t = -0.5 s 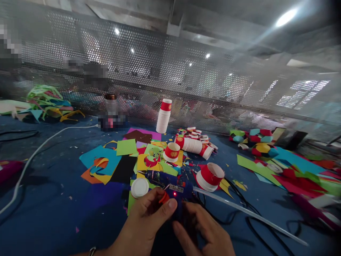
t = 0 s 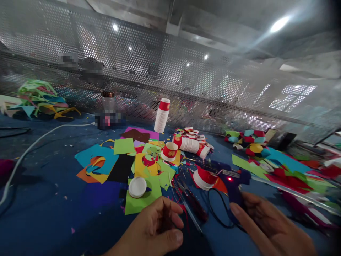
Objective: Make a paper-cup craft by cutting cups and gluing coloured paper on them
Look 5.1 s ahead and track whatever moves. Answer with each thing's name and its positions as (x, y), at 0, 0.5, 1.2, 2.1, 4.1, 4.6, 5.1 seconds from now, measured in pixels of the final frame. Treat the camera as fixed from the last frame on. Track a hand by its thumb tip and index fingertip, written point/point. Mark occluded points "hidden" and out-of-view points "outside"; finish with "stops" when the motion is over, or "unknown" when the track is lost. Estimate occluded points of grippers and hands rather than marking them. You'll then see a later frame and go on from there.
blue hot glue gun: (228, 175) (237, 175) (224, 168) (224, 167) hidden hidden (218, 167)
white cut paper cup base: (137, 187) (137, 187) (137, 187) (138, 188) (137, 186) (143, 178) (144, 171)
lime green paper sheet: (144, 197) (144, 197) (144, 197) (144, 197) (145, 195) (153, 185) (156, 178)
long translucent glue stick: (292, 192) (296, 182) (278, 145) (272, 148) hidden hidden (258, 150)
left hand: (185, 237)/(180, 214) (192, 251)/(185, 233) outside (145, 180)/(146, 169) (141, 199)/(142, 182) (145, 189)/(146, 171) (141, 180)/(147, 161)
right hand: (235, 207)/(238, 195) (245, 199)/(252, 196) (234, 182)/(237, 178) (235, 184)/(241, 179) unknown

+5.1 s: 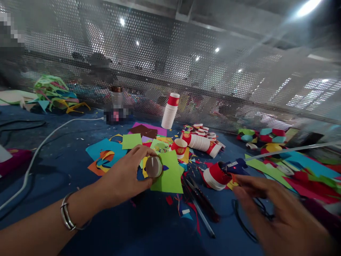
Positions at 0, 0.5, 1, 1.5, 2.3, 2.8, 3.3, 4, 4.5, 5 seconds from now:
white cut paper cup base: (154, 167) (164, 180) (167, 174) (169, 182) (155, 166) (160, 180) (162, 183) (167, 203) (168, 207) (169, 207)
lime green paper sheet: (167, 175) (177, 191) (176, 189) (171, 201) (161, 184) (162, 203) (165, 204) (163, 220) (165, 224) (166, 225)
dark-handled scissors: (200, 196) hidden hidden hidden (197, 194) (198, 194) (208, 190) (186, 195) (188, 198) (187, 201)
left hand: (151, 177)/(157, 157) (156, 189)/(170, 172) (166, 177)/(165, 169) (168, 186)/(171, 177) (155, 161)/(156, 162) (166, 184)/(167, 171) (167, 188)/(170, 175) (173, 209)/(172, 204) (173, 215)/(171, 209) (173, 213)/(172, 208)
right hand: (231, 190)/(230, 179) (184, 190)/(193, 204) (194, 191)/(196, 192) (187, 193)/(185, 189) (202, 202)/(202, 201) (203, 201)/(203, 203) (213, 197)/(211, 203) (189, 206)/(185, 211) (191, 208)/(185, 218) (192, 208)/(186, 219)

